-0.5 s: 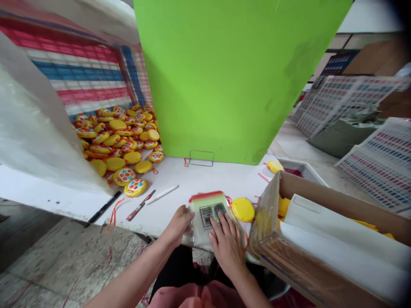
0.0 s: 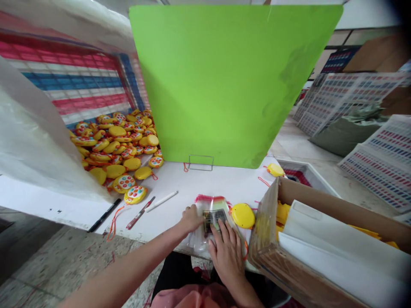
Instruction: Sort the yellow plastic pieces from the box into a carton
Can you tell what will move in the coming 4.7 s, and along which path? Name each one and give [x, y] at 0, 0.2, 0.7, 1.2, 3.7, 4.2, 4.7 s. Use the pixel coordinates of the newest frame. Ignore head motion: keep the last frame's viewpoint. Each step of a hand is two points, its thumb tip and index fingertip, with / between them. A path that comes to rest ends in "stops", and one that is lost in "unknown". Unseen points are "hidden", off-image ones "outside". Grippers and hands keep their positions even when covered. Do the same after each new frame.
stack of clear plastic bags with red strip: [211, 222] [213, 220] [202, 215] [183, 194] [203, 213] [200, 227] [196, 234]
left hand: [208, 219]/[203, 211] [211, 216]/[205, 209] [197, 211]/[194, 206] [176, 191]/[173, 189] unknown
right hand: [212, 239]/[211, 225] [213, 240]/[212, 225] [218, 241]/[220, 225] [217, 234]/[219, 218] [256, 182]/[251, 180] [219, 228]/[222, 211] [217, 230]/[213, 217]

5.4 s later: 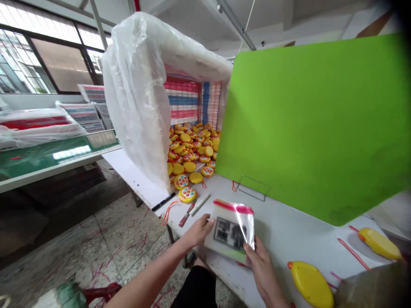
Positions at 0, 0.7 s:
stack of clear plastic bags with red strip: [231, 231] [210, 207]
yellow toy with colorful buttons: [187, 195] [195, 186]
left hand: [215, 221]/[215, 217] [191, 191]/[198, 182]
right hand: [245, 241]/[246, 233] [218, 210]/[221, 207]

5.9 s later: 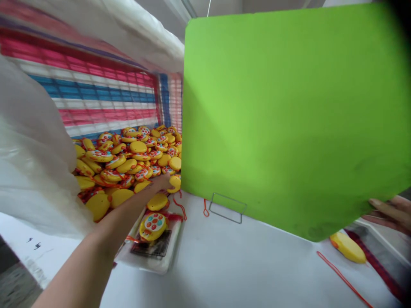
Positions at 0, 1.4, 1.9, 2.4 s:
large green board: [276, 120] [238, 114] [237, 116] [232, 115]
wire board stand: [227, 208] [205, 199] stops

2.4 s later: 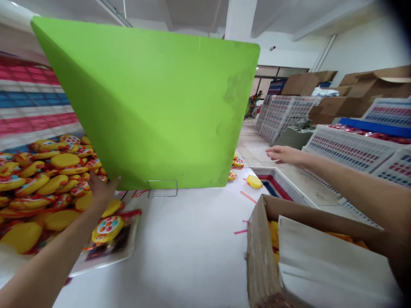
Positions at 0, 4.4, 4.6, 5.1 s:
white paper sheets: [331, 265] [331, 265] [331, 265] [191, 219]
yellow oval toy with red cord: [254, 181] [267, 209] [236, 190] [232, 178]
left hand: [120, 177]/[95, 169] [141, 291]/[119, 268] [153, 263]/[149, 236] [169, 237]/[169, 238]
right hand: [267, 155]/[265, 154] [260, 212]/[266, 200] [238, 191]/[242, 181] [195, 195]/[188, 190]

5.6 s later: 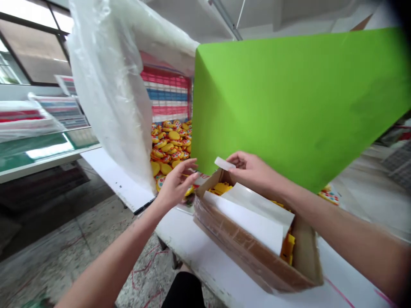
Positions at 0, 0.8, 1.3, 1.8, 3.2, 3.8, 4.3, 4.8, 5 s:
white paper sheets: [252, 214] [252, 214] [252, 214] [252, 214] [252, 214] [252, 214] [252, 214] [255, 210] [268, 195]
small white rectangular piece: [225, 164] [154, 201] hidden hidden hidden hidden hidden hidden hidden
left hand: [199, 176]/[198, 164] [155, 204]/[153, 199] [152, 188]/[147, 181] [157, 187]/[154, 180] [158, 190]/[159, 188] [179, 190]/[181, 188] [196, 189]/[200, 187] [229, 206]/[231, 204] [236, 200]/[236, 203]
right hand: [230, 172]/[225, 166] [173, 238]/[165, 228] [165, 201]/[163, 193] [165, 202]/[164, 196] [147, 225]/[144, 214] [179, 286]/[166, 260] [274, 205]/[267, 193] [273, 198]/[271, 197] [293, 186]/[289, 186]

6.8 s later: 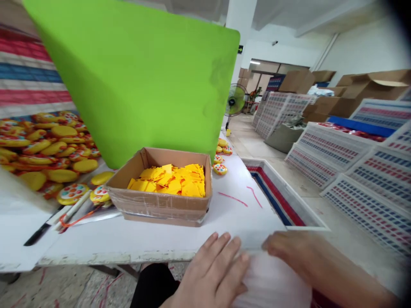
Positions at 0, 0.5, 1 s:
cardboard box of yellow pieces: [164, 187] [164, 187] [173, 191]
white paper sheets: [273, 281] [208, 261] [192, 249]
left hand: [240, 287]/[246, 258] [187, 273]/[191, 265] [165, 252]/[162, 266]

